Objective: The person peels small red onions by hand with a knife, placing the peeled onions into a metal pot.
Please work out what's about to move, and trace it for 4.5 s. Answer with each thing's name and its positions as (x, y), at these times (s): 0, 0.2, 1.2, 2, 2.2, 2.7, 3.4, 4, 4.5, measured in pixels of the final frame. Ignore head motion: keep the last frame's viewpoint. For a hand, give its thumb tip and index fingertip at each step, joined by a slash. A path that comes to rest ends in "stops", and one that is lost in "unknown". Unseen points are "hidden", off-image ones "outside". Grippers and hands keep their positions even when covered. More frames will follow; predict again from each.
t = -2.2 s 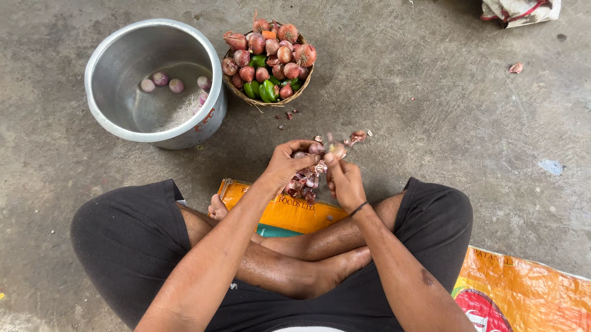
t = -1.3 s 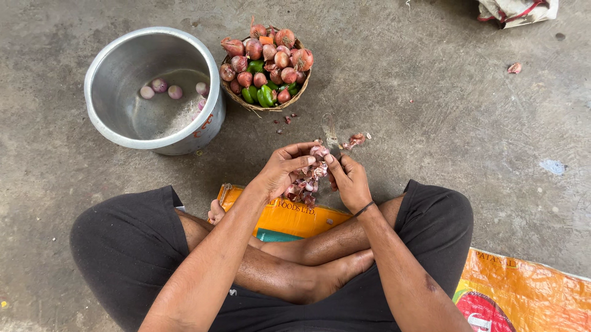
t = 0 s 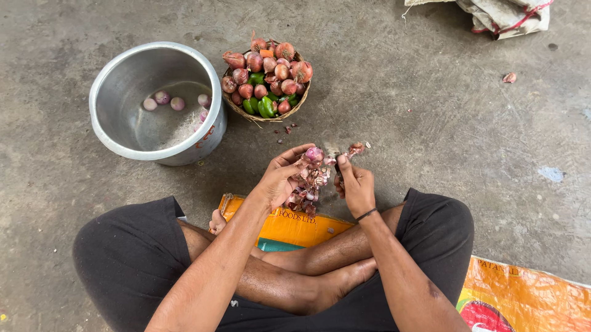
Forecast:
kitchen knife: (336, 161) (340, 160) (335, 161) (320, 159) (319, 156) (336, 153) (333, 159) (324, 161) (342, 169)
small red onion: (313, 155) (314, 154) (320, 161) (315, 167) (314, 168) (301, 157) (195, 116) stops
small red onion: hidden hidden hidden hidden hidden (291, 170) (297, 156) (293, 163) (294, 166)
left hand: (306, 164)/(313, 146) (306, 164)/(314, 148) (314, 168)/(317, 154) (308, 159)/(313, 158) (308, 160)/(314, 157) (293, 148)/(303, 149) (299, 157)/(300, 145) (308, 168)/(305, 153) (307, 171)/(289, 149)
right hand: (336, 162)/(335, 180) (329, 166)/(335, 180) (325, 167)/(331, 181) (327, 167)/(334, 192) (325, 168)/(332, 193) (328, 168)/(336, 185) (336, 162)/(333, 185) (327, 174)/(323, 181) (338, 175)/(341, 165)

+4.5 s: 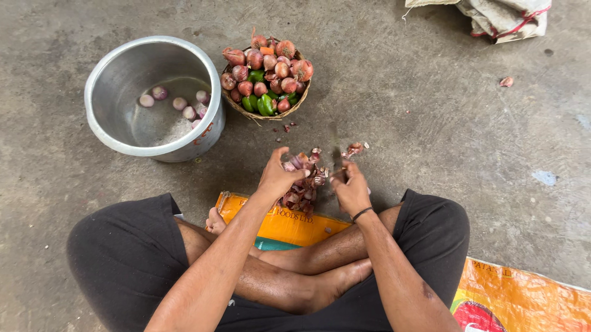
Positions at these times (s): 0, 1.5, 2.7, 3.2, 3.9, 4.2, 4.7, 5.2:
kitchen knife: (340, 170) (376, 103) (401, 127) (343, 149) (324, 159) (328, 159) (328, 159) (322, 157)
small red onion: (292, 166) (292, 152) (300, 155) (308, 154) (309, 160) (317, 163) stops
left hand: (305, 172)/(287, 150) (296, 154)/(295, 146) (306, 158)/(303, 145) (308, 157)/(308, 145) (314, 164)/(313, 148) (318, 165)/(321, 155) stops
right hand: (336, 176)/(338, 166) (371, 120)/(378, 120) (389, 150)/(398, 139) (349, 163)/(346, 160) (329, 178)/(331, 187) (331, 174)/(327, 191) (329, 170)/(331, 193) (329, 169)/(330, 193)

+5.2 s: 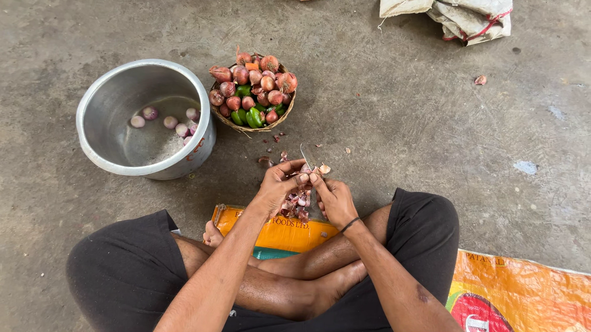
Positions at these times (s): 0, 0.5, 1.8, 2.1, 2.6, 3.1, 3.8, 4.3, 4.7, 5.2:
kitchen knife: (308, 164) (300, 184) (315, 166) (313, 167) (320, 167) (327, 164) (311, 168) (312, 166) (299, 174) (310, 168)
small red onion: (306, 172) (305, 167) (311, 173) (308, 170) (309, 171) (295, 160) (307, 177) (305, 176) (302, 171) (302, 177)
left hand: (306, 176)/(308, 162) (302, 172)/(304, 159) (307, 177)/(312, 163) (309, 179)/(310, 163) (305, 174)/(308, 163) (289, 160)/(293, 153) (304, 175)/(307, 170) (303, 174)/(306, 172) stops
right hand: (315, 176)/(319, 198) (300, 193)/(309, 201) (318, 175)/(324, 202) (319, 175)/(322, 203) (321, 175)/(322, 196) (325, 176)/(328, 191) (319, 180)/(325, 184) (315, 180)/(321, 191) (305, 187)/(309, 190) (310, 181)/(315, 192)

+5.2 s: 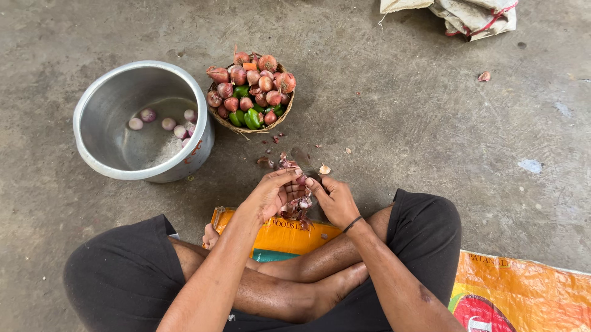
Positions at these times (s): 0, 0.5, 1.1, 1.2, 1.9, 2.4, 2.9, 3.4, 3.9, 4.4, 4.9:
kitchen knife: (308, 168) (310, 170) (311, 164) (311, 165) (287, 190) (309, 169) (320, 163) (287, 196) (302, 176) (314, 161) (309, 171)
left hand: (297, 172)/(301, 172) (294, 170)/(298, 172) (291, 166)/(299, 168) (292, 167)/(300, 168) (292, 167)/(296, 170) (297, 171)/(299, 167) (291, 166)/(300, 165) (288, 168)/(291, 166) (293, 168)/(296, 166) (296, 170)/(301, 163) (293, 170)/(296, 166)
right hand: (308, 181)/(314, 191) (306, 178)/(311, 189) (310, 178)/(315, 185) (309, 178)/(316, 187) (294, 197)/(306, 198) (309, 178)/(320, 195) (306, 186)/(316, 188) (292, 206)/(300, 201) (303, 187)/(310, 199) (310, 177)/(314, 186) (309, 181)/(318, 194)

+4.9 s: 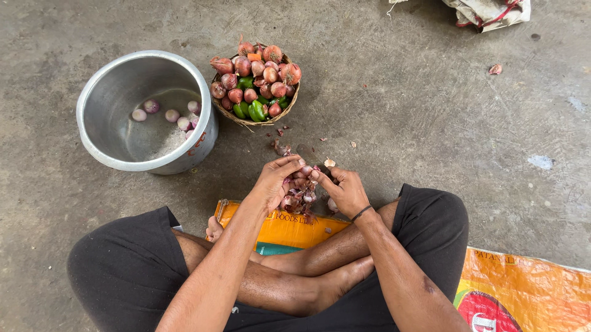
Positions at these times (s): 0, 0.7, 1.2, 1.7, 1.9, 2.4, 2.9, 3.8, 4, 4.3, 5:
kitchen knife: (316, 163) (304, 176) (323, 157) (320, 159) (305, 174) (323, 161) (316, 166) (326, 165) (318, 165) (318, 165) (310, 167)
right hand: (316, 173)/(325, 186) (306, 186)/(312, 184) (318, 170)/(320, 176) (320, 168)/(324, 185) (307, 184)/(314, 192) (315, 173)/(322, 182) (314, 174)/(323, 191) (316, 172)/(322, 181) (315, 172)/(319, 182) (314, 172)/(320, 184) (309, 180)/(315, 188)

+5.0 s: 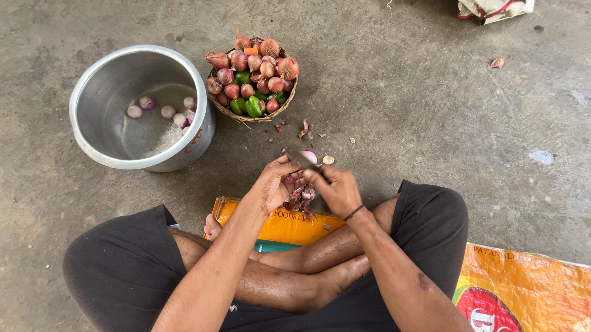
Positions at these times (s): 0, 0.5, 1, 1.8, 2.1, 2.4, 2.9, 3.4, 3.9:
kitchen knife: (307, 163) (321, 144) (325, 153) (327, 152) (330, 150) (339, 149) (315, 160) (311, 154) (305, 161)
small red onion: (308, 158) (293, 148) (237, 114) (167, 129) stops
small unpeeled red onion: hidden hidden hidden hidden (275, 69) (279, 110) (292, 157) stops
small unpeeled red onion: hidden hidden hidden hidden hidden (281, 130) (288, 174) stops
left hand: (300, 160)/(303, 153) (285, 147)/(290, 146) (230, 115)/(228, 109) (293, 96)/(283, 70) (290, 104)/(272, 71) (285, 113)/(274, 96) (294, 159)/(296, 149) (293, 160)/(297, 147) (297, 165)/(299, 158)
right hand: (306, 176)/(313, 184) (321, 164)/(318, 170) (318, 174)/(329, 178) (322, 168)/(328, 173) (324, 165)/(329, 169) (328, 168)/(335, 167) (315, 174)/(315, 187) (312, 170)/(311, 185) (307, 175)/(308, 189)

